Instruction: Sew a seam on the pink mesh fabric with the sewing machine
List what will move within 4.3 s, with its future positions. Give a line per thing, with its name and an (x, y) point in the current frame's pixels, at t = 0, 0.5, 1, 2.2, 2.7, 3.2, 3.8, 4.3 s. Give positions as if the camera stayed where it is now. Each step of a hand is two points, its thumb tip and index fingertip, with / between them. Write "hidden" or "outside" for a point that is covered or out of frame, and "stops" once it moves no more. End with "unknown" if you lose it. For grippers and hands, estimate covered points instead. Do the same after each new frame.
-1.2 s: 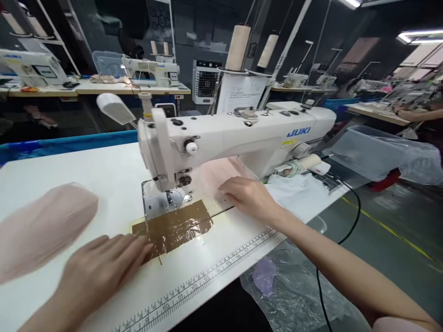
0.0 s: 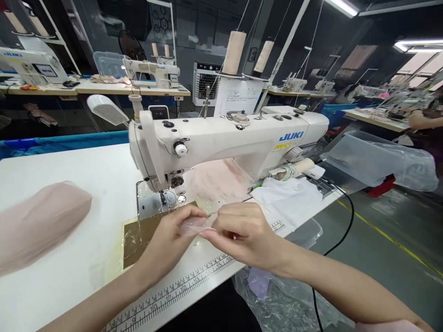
sheer pink mesh fabric piece: (199, 227) (165, 276) (160, 259) (159, 256) (163, 262) (169, 249) (169, 241) (171, 234)
left hand: (204, 224)/(206, 223) (168, 240)/(162, 266) (164, 225)/(158, 233) (158, 226)/(161, 223) (161, 229)/(161, 235) (159, 230)/(166, 220) (171, 229)/(169, 212) (168, 227)/(170, 206)
right hand: (205, 226)/(222, 241) (181, 246)/(176, 225) (162, 227)/(166, 229) (166, 224)/(162, 226) (168, 222)/(167, 228) (171, 211)/(170, 217) (172, 215)/(171, 208) (172, 213)/(172, 203)

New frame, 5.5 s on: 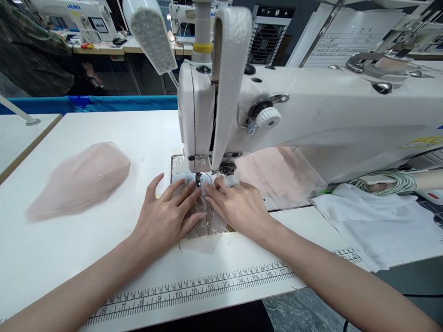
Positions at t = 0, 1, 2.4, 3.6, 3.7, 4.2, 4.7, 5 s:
sheer pink mesh fabric piece: (206, 218) (206, 200) (202, 211) (201, 202) (201, 202) (200, 196) (200, 191) (200, 189)
left hand: (203, 210)/(203, 189) (191, 196)/(197, 205) (195, 228)/(205, 215) (190, 215)/(203, 206) (191, 219)/(203, 208) (194, 214)/(203, 201) (195, 209)/(201, 196) (195, 211)/(201, 197)
right hand: (210, 194)/(208, 187) (216, 202)/(209, 204) (217, 216)/(209, 222) (213, 206)/(207, 208) (212, 208)/(207, 210) (211, 204)/(205, 205) (210, 198)/(204, 196) (207, 203)/(203, 195)

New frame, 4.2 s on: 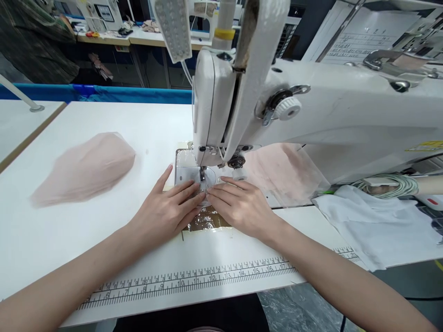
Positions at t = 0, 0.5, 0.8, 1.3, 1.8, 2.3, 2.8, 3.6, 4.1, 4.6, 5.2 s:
sheer pink mesh fabric piece: (205, 189) (205, 184) (204, 182) (204, 180) (202, 178) (202, 175) (200, 203) (208, 200) (209, 201) (207, 200) (205, 198)
left hand: (199, 206)/(207, 195) (199, 202)/(205, 189) (200, 203)/(205, 190) (199, 200)/(203, 185) (199, 198)/(204, 183) (198, 198)/(197, 175) (189, 192)/(201, 184) (204, 208)/(208, 185) (207, 208)/(207, 186) (205, 208)/(207, 184) (198, 207)/(206, 196)
right hand: (215, 197)/(209, 199) (214, 192)/(208, 190) (211, 196)/(207, 188) (208, 196)/(206, 185) (208, 193)/(205, 182) (211, 190)/(208, 180) (207, 201)/(204, 200) (211, 189)/(212, 185) (212, 188)/(211, 181) (212, 189)/(209, 176) (213, 203)/(207, 197)

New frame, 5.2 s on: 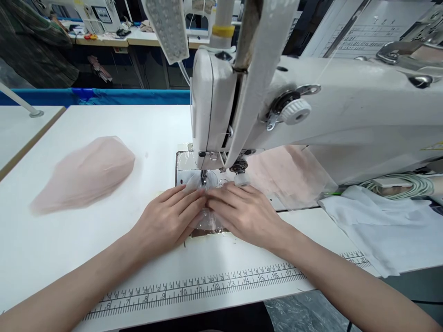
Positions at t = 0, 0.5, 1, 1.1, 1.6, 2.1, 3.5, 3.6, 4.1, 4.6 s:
sheer pink mesh fabric piece: (206, 203) (206, 202) (206, 199) (206, 198) (205, 194) (205, 187) (202, 179) (203, 175) (203, 176) (178, 210)
left hand: (200, 212)/(207, 201) (195, 214)/(209, 202) (196, 211)/(208, 198) (195, 209)/(208, 196) (195, 208)/(207, 198) (197, 205)/(205, 193) (200, 204)/(201, 184) (200, 202)/(201, 182) (197, 194)/(197, 173) (204, 238)/(221, 237)
right hand: (215, 208)/(208, 202) (217, 210)/(209, 213) (218, 207)/(210, 209) (217, 206)/(210, 208) (216, 207)/(208, 206) (215, 205)/(207, 204) (214, 195)/(207, 188) (213, 194)/(207, 185) (216, 193)/(210, 186) (220, 192)/(213, 187)

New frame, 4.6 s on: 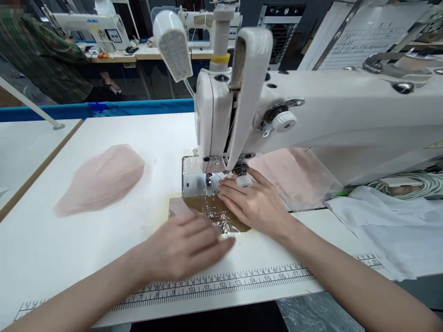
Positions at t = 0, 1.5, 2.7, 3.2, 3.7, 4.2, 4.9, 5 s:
sheer pink mesh fabric piece: (186, 210) (205, 216) (204, 217) (205, 218) (202, 223) (206, 221) (215, 213) (214, 212)
left hand: (210, 236)/(226, 236) (199, 209)/(204, 210) (202, 208)/(209, 208) (201, 207)/(209, 208) (204, 211)/(211, 208) (205, 212)/(200, 214) (210, 215)/(216, 202) (210, 212)/(216, 199)
right hand: (224, 193)/(217, 189) (212, 210)/(214, 207) (214, 211)/(209, 211) (213, 213)/(208, 213) (216, 218)/(209, 219) (213, 208)/(212, 214) (219, 196)/(213, 194) (221, 198)/(212, 194)

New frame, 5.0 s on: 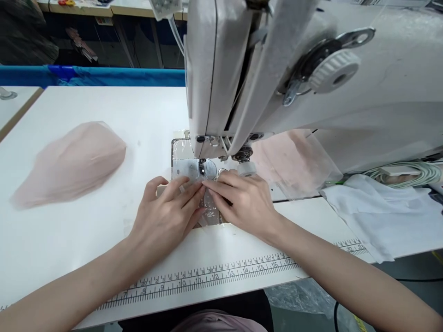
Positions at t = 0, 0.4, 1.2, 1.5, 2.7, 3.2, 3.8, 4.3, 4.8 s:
sheer pink mesh fabric piece: (207, 203) (207, 204) (206, 203) (207, 202) (201, 194) (205, 201) (203, 191) (200, 180) (202, 180)
left hand: (202, 203)/(209, 189) (203, 199)/(208, 183) (203, 196)/(207, 181) (203, 195)/(206, 181) (203, 196)/(195, 202) (197, 207)/(209, 199) (194, 202)/(208, 190) (192, 190)/(205, 179) (192, 196)/(205, 187)
right hand: (215, 188)/(205, 183) (213, 190)/(208, 182) (212, 189)/(209, 180) (212, 188)/(209, 179) (218, 185)/(211, 187) (222, 198)/(215, 204) (222, 193)/(212, 199) (217, 183)/(208, 184) (222, 187)/(207, 182)

